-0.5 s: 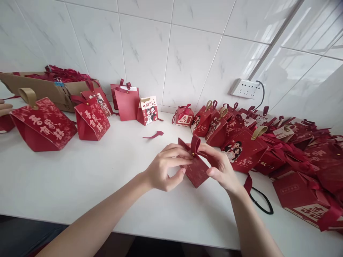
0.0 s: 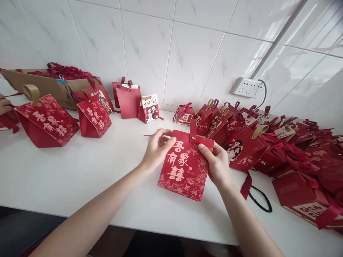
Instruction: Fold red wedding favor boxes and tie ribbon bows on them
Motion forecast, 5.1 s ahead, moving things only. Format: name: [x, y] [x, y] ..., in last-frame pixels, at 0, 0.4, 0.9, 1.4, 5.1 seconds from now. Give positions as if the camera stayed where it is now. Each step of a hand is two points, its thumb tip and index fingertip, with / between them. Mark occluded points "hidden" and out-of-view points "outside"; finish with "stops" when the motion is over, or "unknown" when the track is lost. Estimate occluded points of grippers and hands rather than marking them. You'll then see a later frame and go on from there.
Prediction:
red favor box with red loop handle: [184, 166] [180, 165] [187, 181] [188, 199] hidden
red favor box with red loop handle: [94, 117] [94, 117] [94, 117] [94, 117] [96, 108]
left hand: [175, 139]/[172, 138] [171, 137]/[165, 145] [173, 142]/[174, 146] [181, 145]/[183, 142] [115, 119]/[115, 117]
right hand: [198, 145]/[196, 146] [200, 142]/[195, 151] [199, 147]/[202, 162] [191, 153]/[197, 169] [217, 187]/[234, 197]

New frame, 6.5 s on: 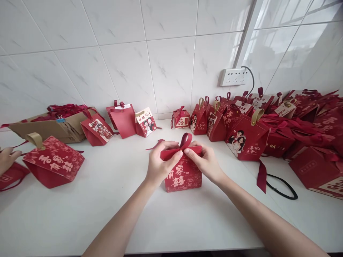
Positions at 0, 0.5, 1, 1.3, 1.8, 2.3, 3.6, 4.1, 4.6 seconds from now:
red favor box with red loop handle: [182, 170] [188, 174] [185, 171] [186, 173] [187, 174] [188, 174] [192, 157] [191, 157] [186, 153]
left hand: [181, 151]/[178, 146] [181, 157]/[191, 151] [178, 149]/[173, 141] [182, 151]/[180, 152] [182, 151]/[182, 152] [183, 152]/[185, 151] [188, 157]/[179, 139] [181, 154]/[175, 133] [170, 171]/[177, 137]
right hand: [184, 148]/[187, 155] [192, 145]/[195, 143] [192, 145]/[188, 152] [189, 149]/[190, 153] [189, 152]/[191, 155] [191, 151]/[191, 154] [197, 138]/[192, 150] [187, 151]/[182, 157] [198, 140]/[187, 144]

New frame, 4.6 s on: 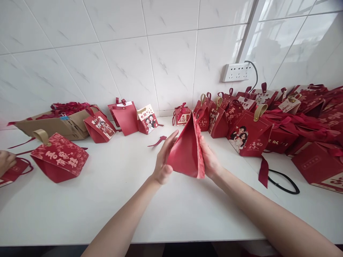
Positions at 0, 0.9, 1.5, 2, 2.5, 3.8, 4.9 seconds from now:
red favor box with red loop handle: [188, 148] [181, 158] [190, 168] [191, 171] [191, 171] [191, 171] [192, 155]
left hand: [172, 164]/[179, 132] [176, 143]/[171, 150] [189, 153]/[183, 148] [190, 154]/[187, 157] [190, 154]/[186, 158] [188, 154]/[185, 158] [187, 149]/[179, 152]
right hand: [200, 135]/[188, 140] [185, 153]/[193, 149] [194, 144]/[191, 140] [195, 143]/[196, 152] [195, 145]/[198, 154] [198, 143]/[203, 156] [215, 124]/[200, 131]

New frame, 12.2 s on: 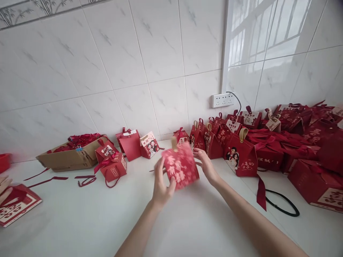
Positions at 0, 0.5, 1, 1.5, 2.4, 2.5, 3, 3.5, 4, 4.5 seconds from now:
red favor box with gold loop handle: [181, 166] [186, 179] [186, 182] [188, 210] [184, 184] [183, 184] [183, 188] [181, 191] stops
left hand: [171, 174]/[163, 156] [180, 184]/[176, 169] [180, 178]/[180, 170] [184, 181]/[189, 186] [170, 174]/[168, 182] [169, 172]/[165, 176] [175, 176]/[174, 170] [174, 177]/[176, 172] [174, 177]/[174, 165] [174, 179]/[176, 172]
right hand: [197, 152]/[192, 152] [189, 160]/[189, 160] [186, 162]/[187, 166] [188, 178]/[188, 183] [186, 163]/[186, 164] [184, 166]/[185, 165] [180, 172]/[185, 171] [178, 175]/[182, 172] stops

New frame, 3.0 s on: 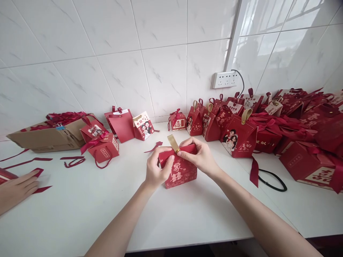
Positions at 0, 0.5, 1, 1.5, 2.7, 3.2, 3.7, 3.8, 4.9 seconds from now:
left hand: [172, 157]/[171, 151] [170, 157]/[172, 153] [170, 157]/[171, 145] [171, 160]/[173, 152] [171, 161]/[173, 156] [173, 160]/[174, 155] [173, 156]/[175, 155] [173, 156]/[174, 151] [173, 156]/[176, 146]

